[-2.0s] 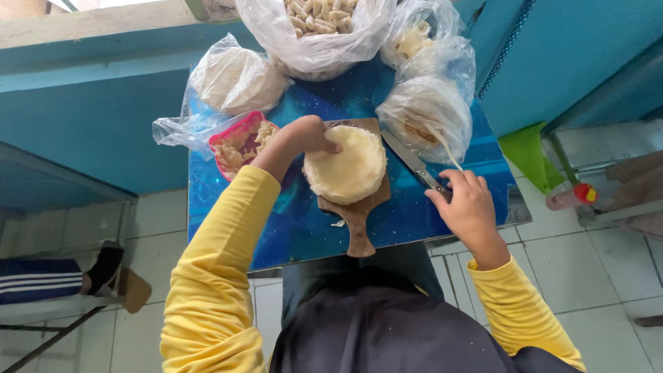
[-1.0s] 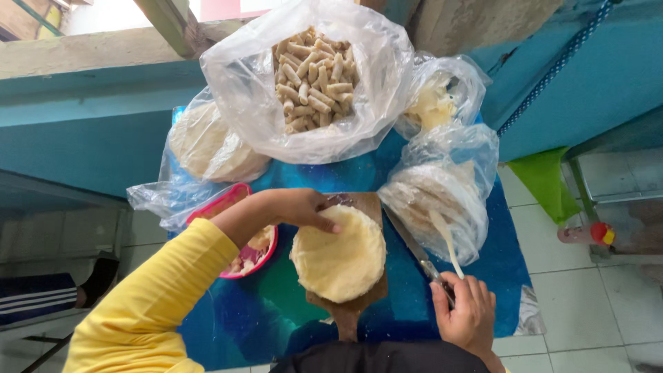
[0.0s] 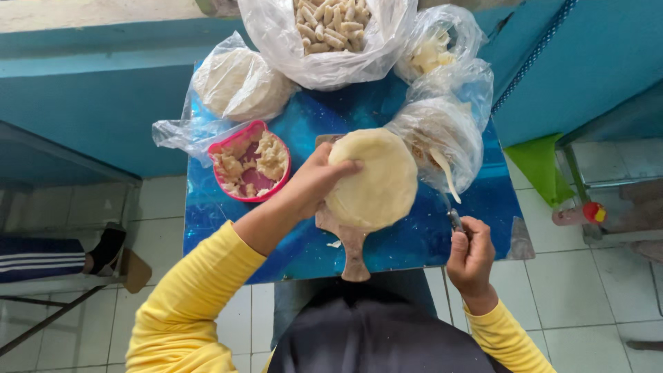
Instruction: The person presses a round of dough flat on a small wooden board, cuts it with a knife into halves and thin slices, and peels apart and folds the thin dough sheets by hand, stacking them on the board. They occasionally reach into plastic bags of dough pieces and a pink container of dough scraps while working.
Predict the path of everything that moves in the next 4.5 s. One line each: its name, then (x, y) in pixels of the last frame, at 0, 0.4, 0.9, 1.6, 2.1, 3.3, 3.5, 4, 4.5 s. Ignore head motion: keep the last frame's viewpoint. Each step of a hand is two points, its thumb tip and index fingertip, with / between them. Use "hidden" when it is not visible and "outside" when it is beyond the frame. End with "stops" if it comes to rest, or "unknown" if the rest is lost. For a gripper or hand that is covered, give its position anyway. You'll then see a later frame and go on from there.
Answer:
kitchen knife: (452, 212) (431, 191) (408, 176) (393, 192) (374, 191) (410, 179) (393, 181) (358, 185) (360, 187)
stack of thin dough sheets: (371, 178) (357, 193) (362, 199) (361, 199) (361, 195) (356, 188) (353, 186) (353, 186) (359, 187)
left hand: (359, 167)/(361, 157) (340, 188)/(329, 182) (353, 196)/(338, 180) (335, 214)/(327, 209) (348, 226)/(344, 198) (363, 168)/(351, 139) (344, 129)/(339, 114) (333, 161)/(351, 138) (335, 197)/(368, 169)
right hand: (457, 230)/(460, 221) (447, 233)/(437, 222) (402, 199)/(412, 196) (409, 219)/(412, 210) (391, 224)/(386, 191) (417, 208)/(419, 193) (410, 209)/(409, 186) (375, 211)/(364, 179) (377, 213)/(367, 183)

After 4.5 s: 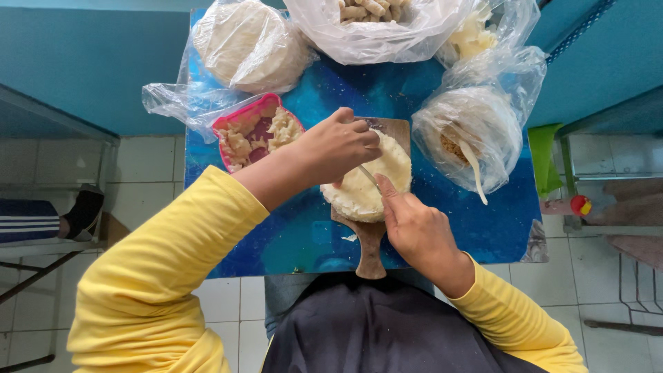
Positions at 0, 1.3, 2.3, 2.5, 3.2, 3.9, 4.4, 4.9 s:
kitchen knife: (369, 176) (369, 179) (363, 177) (371, 185) (386, 203) (392, 218) (438, 247) (398, 191)
left hand: (338, 183)/(377, 156) (337, 182)/(378, 158) (341, 169)/(372, 153) (341, 167)/(372, 152) (334, 180)/(373, 158) (320, 181)/(365, 156) (340, 189)/(367, 165) (360, 241)/(367, 195)
right hand: (384, 205)/(378, 172) (389, 208)/(382, 178) (392, 210)/(379, 180) (397, 220)/(389, 190) (415, 246)/(408, 214) (423, 269)/(420, 237) (468, 280)/(463, 251) (418, 227)/(405, 203)

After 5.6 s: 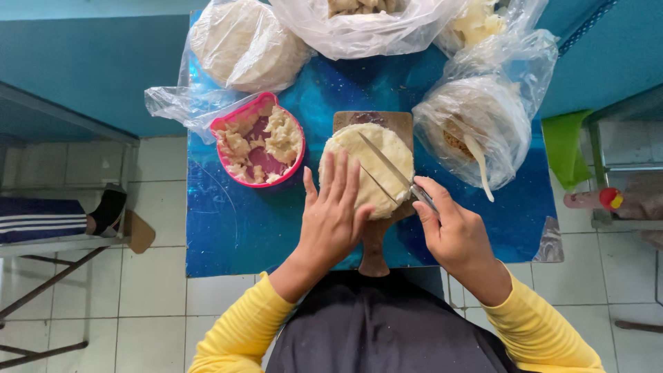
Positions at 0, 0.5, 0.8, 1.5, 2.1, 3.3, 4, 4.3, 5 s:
kitchen knife: (397, 173) (378, 171) (370, 174) (363, 171) (376, 180) (388, 193) (390, 199) (387, 198) (390, 212)
left hand: (372, 206)/(353, 161) (359, 188)/(331, 154) unknown
right hand: (416, 203)/(419, 178) (401, 199)/(398, 175) (392, 201)/(387, 177) (392, 206)/(379, 177) (392, 201)/(375, 176) (413, 228)/(401, 200) (414, 228)/(410, 202) (408, 230)/(406, 203) (417, 249)/(401, 220)

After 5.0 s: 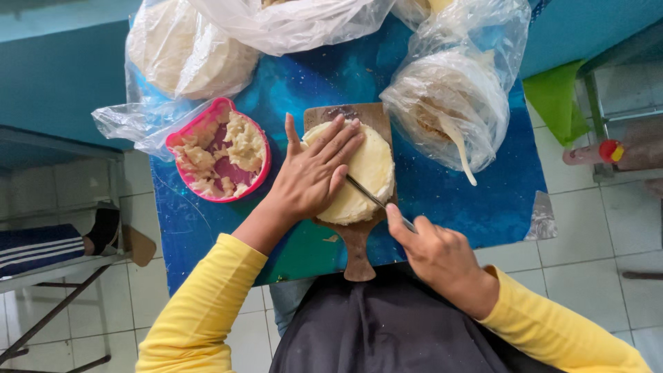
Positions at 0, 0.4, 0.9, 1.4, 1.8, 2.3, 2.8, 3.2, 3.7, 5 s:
kitchen knife: (376, 200) (378, 201) (373, 194) (377, 196) (385, 202) (385, 203) (381, 198) (376, 191) (470, 171) (458, 162)
stack of thin dough sheets: (348, 171) (347, 172) (345, 172) (345, 170) (345, 173) (356, 153) stops
half-round stack of dough sheets: hidden hidden hidden hidden hidden (315, 213) (312, 240) (311, 263) (312, 297) (345, 265)
left hand: (343, 165)/(359, 131) (342, 163)/(356, 128) (306, 183)/(284, 159) (322, 178)/(302, 166) (326, 180)/(306, 166) (309, 210)/(297, 188) (303, 239)/(315, 215) (305, 252)/(323, 231) (334, 293)/(347, 263) (397, 242)/(390, 205)
right hand: (409, 234)/(388, 207) (412, 237)/(394, 211) (409, 237)/(405, 207) (408, 233)/(405, 206) (410, 233)/(407, 209) (425, 243)/(424, 216) (382, 244)/(388, 219) (379, 244)/(386, 233) (429, 231)/(445, 215) (439, 223)/(461, 213)

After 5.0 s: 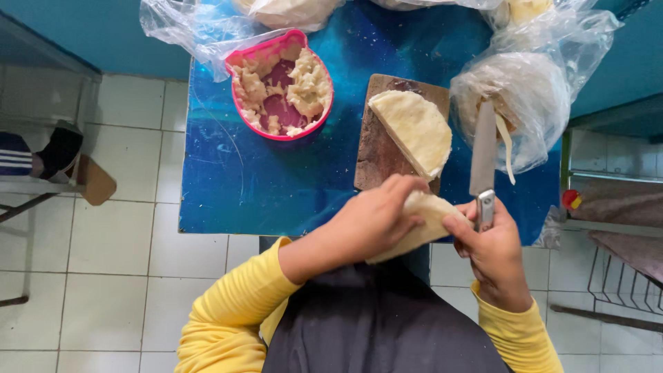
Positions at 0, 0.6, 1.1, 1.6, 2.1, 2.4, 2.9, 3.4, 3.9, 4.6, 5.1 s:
kitchen knife: (483, 168) (524, 174) (504, 179) (506, 154) (476, 146) (473, 146) (493, 144) (520, 183) (495, 191) (519, 208) (496, 92)
stack of thin dough sheets: (415, 128) (416, 139) (409, 144) (449, 168) (416, 185) (413, 185) (426, 175) (404, 139) stops
half-round stack of dough sheets: (420, 223) (460, 208) (470, 207) (561, 222) (561, 222) (561, 222) (561, 222) (561, 222) (531, 215) (515, 233) (461, 116)
left hand: (423, 225)/(424, 188) (394, 144)/(420, 95) (381, 155)/(404, 118) (427, 162)/(426, 148) (399, 169)/(399, 174) (395, 171)/(397, 176) (409, 166)/(411, 153) (399, 144)/(391, 97) (444, 207)/(447, 174) (454, 246)/(454, 215) (405, 117)/(396, 83)
right hand: (450, 220)/(472, 215) (481, 212)/(504, 213) (475, 212)/(491, 215) (462, 204)/(472, 185) (428, 194)/(441, 180) (427, 194)/(440, 182) (468, 191)/(462, 188) (493, 203)/(502, 203) (465, 212)/(482, 206) (476, 244)/(497, 230) (451, 138)/(472, 130)

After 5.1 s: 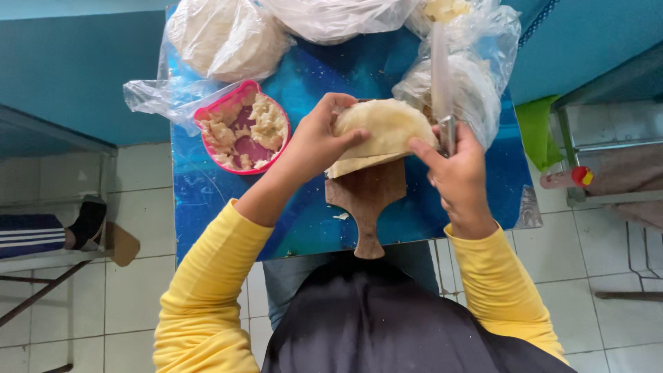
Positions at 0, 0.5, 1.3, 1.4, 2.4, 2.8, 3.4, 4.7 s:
kitchen knife: (442, 95) (428, 100) (413, 112) (413, 112) (419, 150) (396, 154) (379, 158) (379, 173)
stack of thin dough sheets: (363, 163) (383, 145) (376, 146) (377, 147) (374, 145) (369, 146) (373, 151) (374, 162)
half-round stack of dough sheets: (381, 127) (377, 134) (377, 138) (378, 139) (374, 139) (368, 142) (372, 147) (374, 158)
left hand: (366, 135)/(353, 106) (371, 145)/(353, 115) (375, 157)/(366, 133) (377, 158)/(366, 130) (366, 184)/(360, 141) (341, 194)/(350, 168) (344, 179)/(349, 158) (350, 181)/(375, 154)
right hand: (413, 144)/(432, 133) (412, 139)/(422, 127) (401, 156)/(425, 129) (401, 154)/(424, 128) (421, 179)/(432, 162) (414, 192)/(415, 161) (400, 193)/(396, 163) (380, 183)/(397, 180)

